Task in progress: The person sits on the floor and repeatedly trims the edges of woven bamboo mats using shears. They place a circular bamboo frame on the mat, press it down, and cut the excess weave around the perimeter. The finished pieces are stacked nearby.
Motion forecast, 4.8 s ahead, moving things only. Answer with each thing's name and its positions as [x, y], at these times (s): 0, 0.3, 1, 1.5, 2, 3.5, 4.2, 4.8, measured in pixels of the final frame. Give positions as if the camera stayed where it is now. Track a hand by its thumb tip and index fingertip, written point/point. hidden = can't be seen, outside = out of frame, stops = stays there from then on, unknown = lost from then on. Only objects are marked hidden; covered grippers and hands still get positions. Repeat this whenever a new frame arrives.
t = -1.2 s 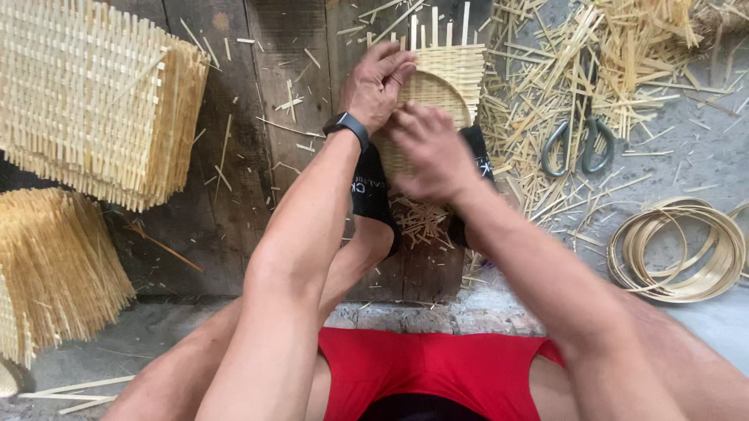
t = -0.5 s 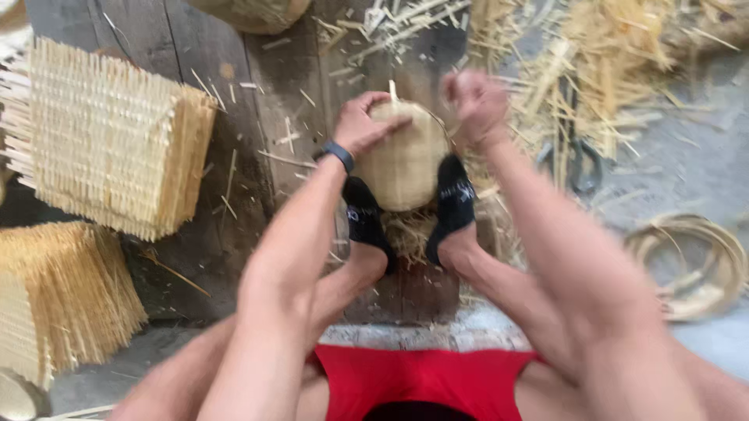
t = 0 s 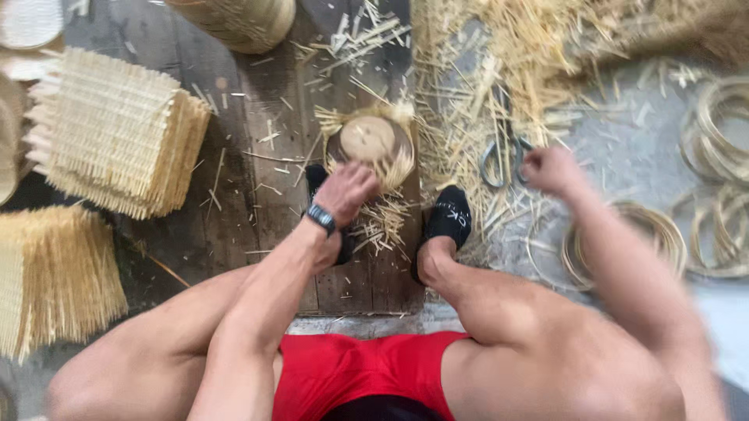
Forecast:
large metal shears: [504, 134] [502, 139] [494, 127] [469, 180] [454, 157] [430, 156] [446, 159] [432, 152]
woven bamboo mat: [369, 150] [370, 155] [382, 161] [382, 160] [389, 167] [377, 168] stops
round wooden mold: [369, 143] [369, 150] [381, 161] [379, 159] [388, 165] [380, 172] [378, 170] [383, 176]
left hand: [363, 176]/[377, 174] [380, 162]/[339, 132] [392, 194]/[392, 133] [407, 175]/[381, 137] [412, 186]/[393, 145] [400, 196]/[382, 152] [395, 189]/[351, 138] [397, 202]/[380, 147]
right hand: [520, 168]/[523, 159] [492, 182]/[517, 163] [461, 177]/[466, 175] [455, 193]/[480, 199] [463, 173]/[485, 166] [442, 177]/[466, 168] [463, 168]/[483, 165] [448, 163]/[471, 153]

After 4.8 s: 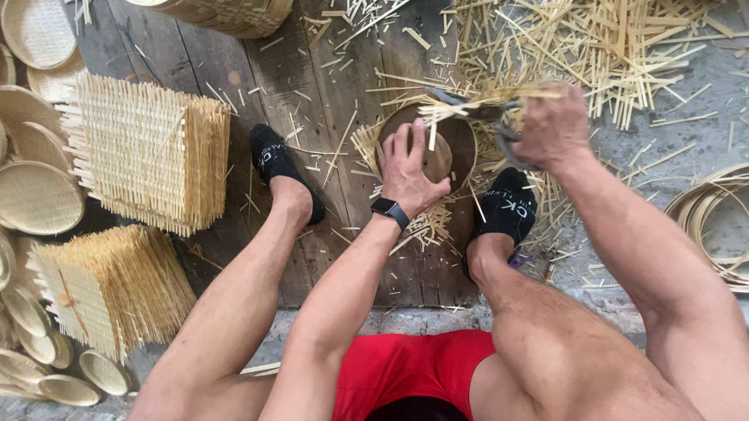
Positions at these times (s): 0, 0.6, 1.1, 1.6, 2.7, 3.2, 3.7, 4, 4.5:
large metal shears: [486, 113] [481, 120] [493, 120] [501, 123] [487, 123] [543, 84] [539, 101] stops
round wooden mold: [426, 153] [419, 155] [422, 152] [420, 150] [429, 156] [425, 157] [426, 171] [428, 170] [425, 160]
left hand: [445, 181]/[419, 118] [424, 198]/[435, 134] [450, 175]/[407, 116] [442, 177]/[439, 123] [433, 208]/[465, 160] [441, 185]/[440, 137] [444, 123]/[435, 114] [444, 120]/[436, 113] [387, 152]/[377, 146]
right hand: [508, 120]/[539, 104] [517, 116]/[535, 116] [521, 122]/[545, 125] [517, 126]/[549, 116] [506, 144]/[542, 110] [531, 111]/[578, 101] [466, 162]/[474, 160] [468, 159]/[475, 160] [467, 156]/[470, 155]

